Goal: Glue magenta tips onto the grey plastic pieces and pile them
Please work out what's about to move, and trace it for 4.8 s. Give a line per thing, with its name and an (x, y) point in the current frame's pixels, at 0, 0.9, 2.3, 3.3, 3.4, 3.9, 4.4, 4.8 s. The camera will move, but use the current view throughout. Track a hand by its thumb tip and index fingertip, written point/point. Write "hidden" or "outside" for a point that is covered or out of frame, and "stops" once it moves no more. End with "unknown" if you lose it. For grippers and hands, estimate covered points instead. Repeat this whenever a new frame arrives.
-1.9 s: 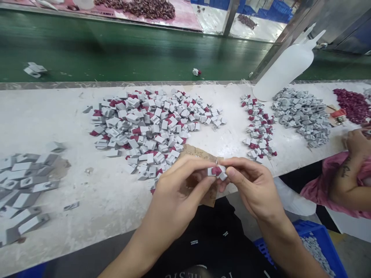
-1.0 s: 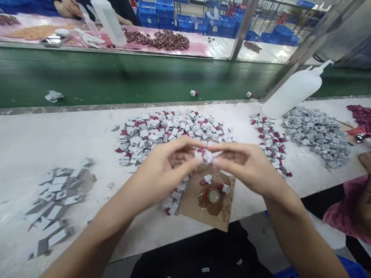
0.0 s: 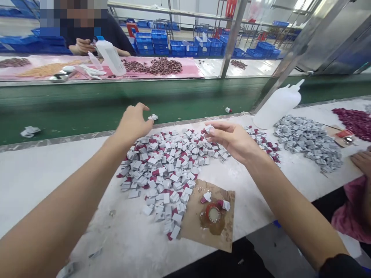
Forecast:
grey piece with magenta tip: (209, 129) (238, 232) (216, 224) (167, 183) (157, 168) (167, 113) (142, 136) (142, 136)
small grey plastic piece: hidden hidden (187, 219) (157, 184) (150, 172) (165, 114) (139, 137) (139, 137)
grey piece with magenta tip: (228, 110) (228, 110) (228, 110) (228, 110) (177, 117) (195, 125) (235, 177) (245, 197)
left hand: (156, 115)/(149, 112) (74, 244)/(78, 231) (193, 216)/(185, 204) (172, 181)/(167, 171) (164, 168)/(158, 163) (174, 119)/(168, 116) (161, 134)/(153, 125) (59, 273)/(53, 257)
right hand: (205, 130)/(205, 125) (242, 225)/(241, 216) (221, 207)/(219, 200) (186, 147)/(178, 144) (183, 124)/(176, 119) (192, 127)/(191, 126) (237, 177)/(234, 172) (245, 201)/(245, 194)

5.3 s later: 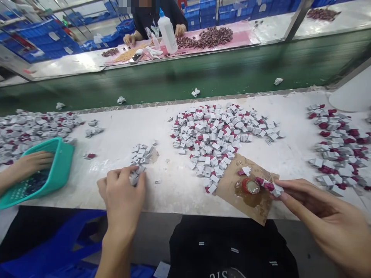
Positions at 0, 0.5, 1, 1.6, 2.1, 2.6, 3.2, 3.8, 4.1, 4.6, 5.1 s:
grey piece with magenta tip: (274, 188) (274, 183) (273, 183) (273, 172) (267, 166) (236, 141) (215, 84) (188, 99) stops
small grey plastic piece: (134, 178) (190, 175) (190, 176) (205, 171) (242, 164) (227, 143) (213, 85) (186, 100) stops
grey piece with magenta tip: (278, 81) (278, 81) (278, 81) (278, 81) (278, 81) (278, 81) (234, 82) (292, 134) (263, 181) hidden hidden
left hand: (142, 171)/(139, 168) (191, 174)/(191, 170) (197, 180)/(189, 175) (209, 172)/(207, 170) (245, 164)/(243, 162) (234, 142)/(230, 139) (212, 79)/(212, 86) (254, 108)/(249, 116) (260, 180)/(259, 180) (162, 164)/(155, 162) (170, 172)/(169, 167)
right hand: (279, 192)/(275, 187) (274, 191)/(269, 184) (271, 190)/(266, 184) (266, 178)/(259, 168) (259, 169)/(252, 160) (234, 140)/(227, 131) (228, 85)/(228, 83) (291, 134)/(289, 129) (271, 192)/(266, 190) unknown

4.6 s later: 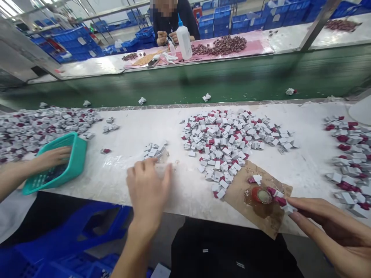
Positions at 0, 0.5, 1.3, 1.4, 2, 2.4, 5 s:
grey piece with magenta tip: hidden hidden (279, 197) (280, 196) (291, 200) (314, 194) (202, 99)
small grey plastic piece: hidden (182, 168) (192, 186) (193, 187) (194, 185) (218, 179) (200, 100)
left hand: (173, 163)/(166, 161) (180, 172)/(178, 167) (192, 190)/(193, 184) (192, 190)/(192, 186) (195, 186)/(192, 181) (220, 185)/(212, 178) (152, 144)/(150, 148)

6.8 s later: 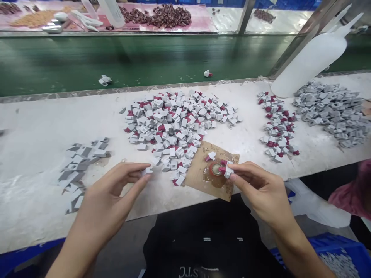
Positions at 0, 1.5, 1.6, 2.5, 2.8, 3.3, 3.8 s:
grey piece with magenta tip: (226, 170) (167, 61) (172, 71) (144, 65) stops
small grey plastic piece: (149, 170) (165, 62) (170, 71) (141, 65) stops
grey piece with magenta tip: (208, 74) (184, 59) (211, 89) (254, 171) (226, 166) (233, 152) (228, 148)
small grey plastic piece: hidden hidden hidden (102, 150) (168, 152) (219, 145) (222, 144)
left hand: (153, 176)/(149, 169) (171, 75)/(170, 73) (180, 74)/(175, 73) (114, 157)/(111, 157) (174, 162)/(169, 159) (221, 153)/(221, 149) (225, 154)/(228, 150)
right hand: (230, 173)/(227, 168) (186, 71)/(181, 68) (206, 94)/(209, 99) (258, 176)/(258, 169) (231, 173)/(226, 169) (236, 159)/(233, 152) (229, 155)/(225, 148)

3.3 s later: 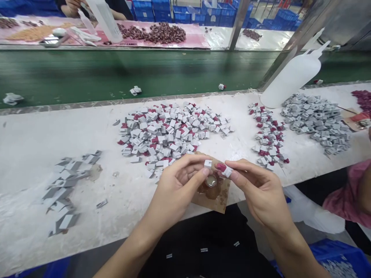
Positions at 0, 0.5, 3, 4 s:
grey piece with magenta tip: (224, 168) (218, 164) (62, 96) (62, 96)
small grey plastic piece: (208, 164) (212, 159) (58, 97) (58, 97)
grey piece with magenta tip: (221, 86) (221, 86) (224, 182) (219, 169)
left hand: (213, 167)/(213, 162) (218, 168)/(220, 164) (86, 161)/(83, 160) (217, 168)/(216, 166)
right hand: (229, 173)/(225, 165) (221, 169)/(217, 162) (234, 186)/(230, 181) (223, 174)/(220, 165)

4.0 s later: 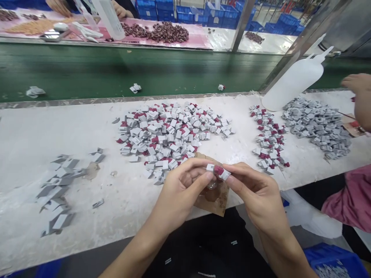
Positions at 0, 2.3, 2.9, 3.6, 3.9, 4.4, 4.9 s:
grey piece with magenta tip: (221, 172) (159, 89) stops
small grey plastic piece: (210, 168) (156, 89) stops
grey piece with magenta tip: (221, 87) hidden (220, 188) (218, 188) (217, 187) (221, 182) (217, 183)
small grey plastic piece: hidden hidden hidden (123, 194) (141, 188) (170, 186) (207, 179)
left hand: (218, 170)/(217, 168) (98, 166)/(104, 163) (108, 199)/(106, 188) (120, 200)/(120, 194) (142, 191)/(142, 186) (177, 189)/(170, 181) (215, 185)/(215, 178)

